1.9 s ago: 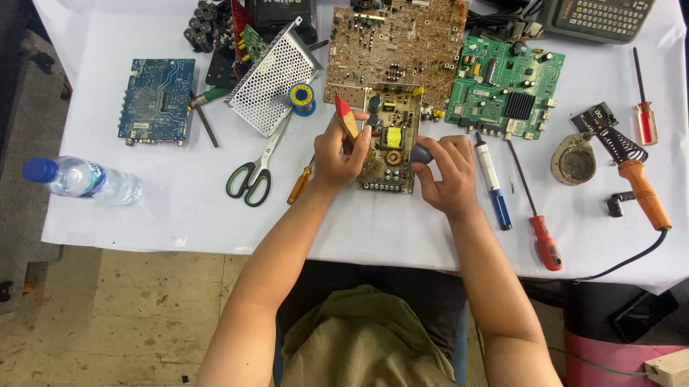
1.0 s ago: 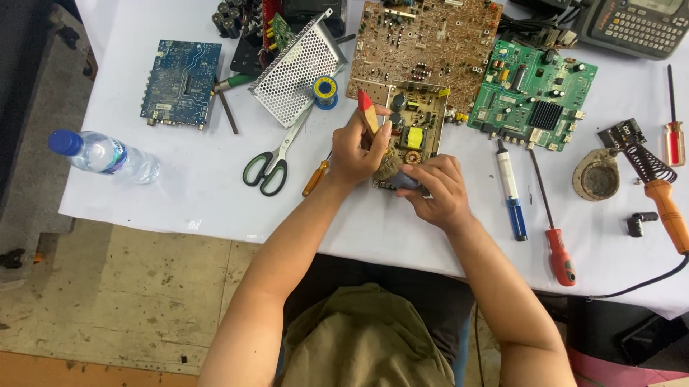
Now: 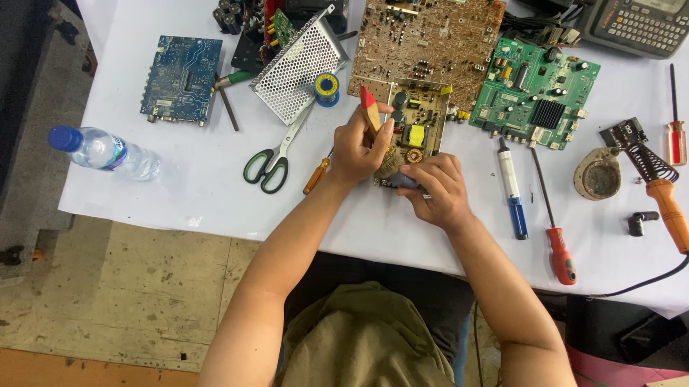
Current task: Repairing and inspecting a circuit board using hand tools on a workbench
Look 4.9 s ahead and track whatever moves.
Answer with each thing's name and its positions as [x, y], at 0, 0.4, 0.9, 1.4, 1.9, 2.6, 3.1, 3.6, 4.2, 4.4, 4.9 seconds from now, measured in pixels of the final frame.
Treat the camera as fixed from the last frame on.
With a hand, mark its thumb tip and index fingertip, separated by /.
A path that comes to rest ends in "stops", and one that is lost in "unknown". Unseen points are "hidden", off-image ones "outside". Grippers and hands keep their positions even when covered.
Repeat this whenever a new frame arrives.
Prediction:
blue-handled screwdriver: [404, 181] [399, 183] [398, 182] [397, 181] [394, 174] [391, 178] [395, 179] [398, 182] [400, 179] [387, 185] [413, 173]
right hand: [396, 190]/[404, 167] [393, 192]/[398, 170] [394, 188]/[394, 170] [387, 190]/[395, 167] [386, 185]/[392, 155] [394, 186]/[391, 176] [392, 187]/[393, 182] [390, 190]/[394, 170] [392, 192]/[396, 164] [392, 189]/[382, 174] [412, 186]/[420, 160]

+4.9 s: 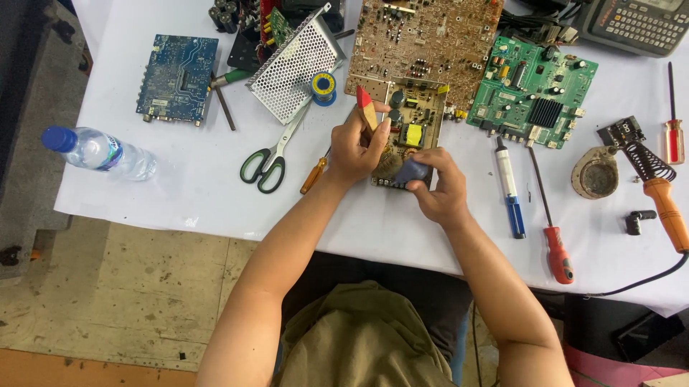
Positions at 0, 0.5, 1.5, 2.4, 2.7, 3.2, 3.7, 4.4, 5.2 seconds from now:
wooden brush with red tip: [370, 121] [408, 150] [384, 132] stops
blue-handled screwdriver: [410, 172] [459, 159] [427, 171] [429, 173] [429, 173] [428, 182] [427, 184] [430, 180] [427, 186]
left hand: [386, 122]/[388, 111] [425, 162]/[427, 146] [400, 137]/[402, 125] stops
right hand: [409, 185]/[417, 159] [478, 164]/[472, 141] [434, 171]/[425, 156] [421, 181]/[438, 176] [421, 181]/[438, 176] [416, 190]/[416, 179] [419, 190]/[417, 177] [422, 184]/[420, 172] [414, 193]/[421, 180]

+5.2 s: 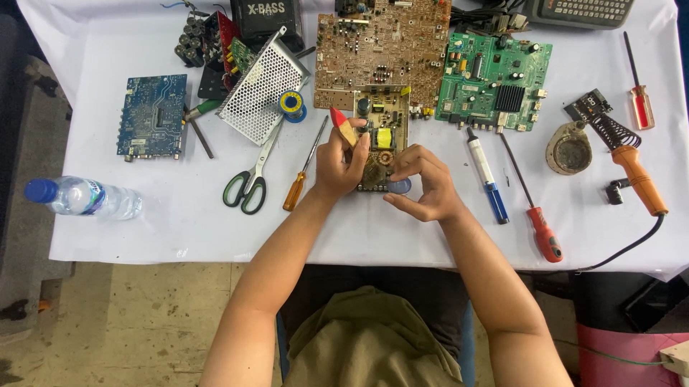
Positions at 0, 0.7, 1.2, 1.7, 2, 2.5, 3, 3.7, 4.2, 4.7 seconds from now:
wooden brush with red tip: [348, 134] [348, 136] [349, 133] [362, 143] [352, 136] [351, 133] stops
blue-handled screwdriver: [399, 185] [404, 185] [403, 185] [425, 171] [415, 175] [404, 180] [394, 191] [400, 187] [396, 186] [391, 187]
left hand: [364, 137]/[365, 126] [364, 138]/[365, 126] [363, 137]/[366, 124] [379, 150]/[380, 135] [370, 141]/[371, 129] [366, 138]/[368, 125] stops
right hand: [387, 194]/[392, 180] [385, 186]/[382, 180] [381, 199]/[385, 184] [419, 173]/[414, 165] [410, 178]/[404, 168] [397, 192]/[394, 171] [379, 206]/[370, 186] [393, 193]/[383, 189] [389, 187]/[371, 183] [393, 190]/[371, 181]

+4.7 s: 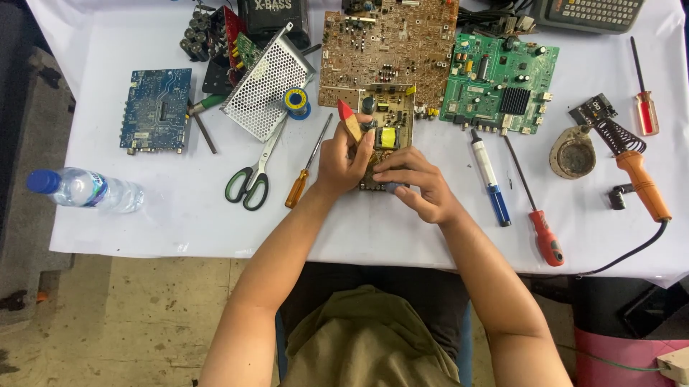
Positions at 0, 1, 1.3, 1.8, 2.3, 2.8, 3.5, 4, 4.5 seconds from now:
wooden brush with red tip: [354, 129] [354, 129] [354, 129] [371, 137] [357, 129] [355, 129] stops
blue-handled screwdriver: [394, 186] [397, 186] [404, 188] [426, 179] [409, 184] [406, 184] [387, 183] [389, 183] [384, 187]
left hand: [369, 135]/[371, 121] [370, 134]/[372, 121] [370, 135]/[373, 121] [386, 148]/[388, 132] [372, 135]/[376, 123] [372, 136]/[375, 123] [369, 137]/[371, 121] stops
right hand: [396, 189]/[374, 179] [386, 195]/[378, 182] [377, 200]/[390, 183] [414, 190]/[416, 175] [388, 207]/[396, 181] [389, 202]/[396, 179] [396, 178]/[374, 171] [382, 188]/[370, 174] [377, 197]/[369, 179]

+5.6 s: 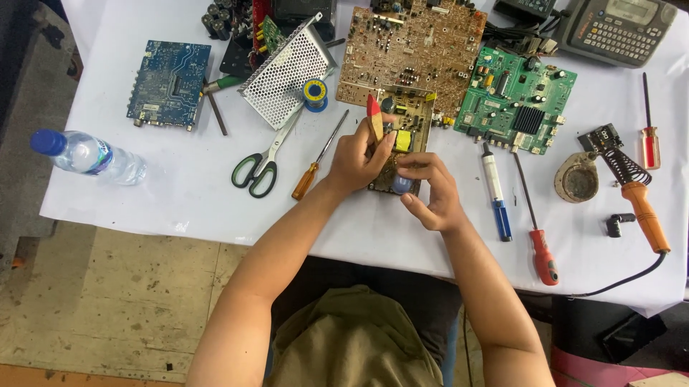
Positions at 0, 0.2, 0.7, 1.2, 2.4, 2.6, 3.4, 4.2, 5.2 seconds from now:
wooden brush with red tip: [376, 126] [375, 126] [392, 137] [378, 126] [377, 124] [377, 123] [393, 138] [377, 130] [377, 126]
blue-handled screwdriver: [402, 184] [405, 184] [426, 172] [413, 179] [404, 189] [405, 190] [439, 169] [404, 182] [404, 184]
left hand: [391, 136]/[394, 119] [390, 136]/[396, 121] [404, 151]/[409, 134] [392, 135]/[399, 123] [390, 133]/[395, 121] [390, 133]/[395, 121] [405, 149]/[409, 137] [389, 135]/[395, 125] [389, 134]/[395, 124]
right hand: [403, 194]/[400, 171] [395, 191]/[408, 169] [429, 173]/[431, 159] [409, 177]/[410, 166] [395, 196]/[407, 180] [395, 199]/[388, 182] [439, 181]/[450, 159] [395, 198]/[398, 169] [395, 201]/[397, 170]

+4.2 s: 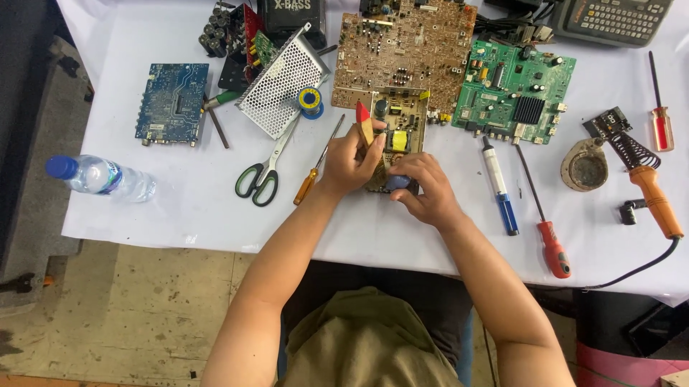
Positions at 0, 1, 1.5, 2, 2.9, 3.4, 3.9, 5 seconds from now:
wooden brush with red tip: [367, 133] [367, 129] [367, 129] [366, 128] [367, 129] [384, 134] [367, 128] [369, 126]
blue-handled screwdriver: [397, 183] [397, 185] [385, 193] [385, 186] [387, 187] [415, 173] [395, 183] [387, 187]
left hand: [380, 137]/[385, 127] [379, 136]/[384, 126] [380, 137]/[386, 125] [380, 135]/[386, 125] [380, 136]/[385, 125] [392, 146]/[396, 135] [379, 134]/[385, 123] [380, 133]/[385, 122]
right hand: [389, 199]/[391, 170] [389, 202]/[390, 171] [383, 207]/[372, 182] [389, 194]/[380, 185] [381, 199]/[375, 185] [404, 180]/[415, 157] [382, 195]/[390, 169] [386, 199]/[376, 170]

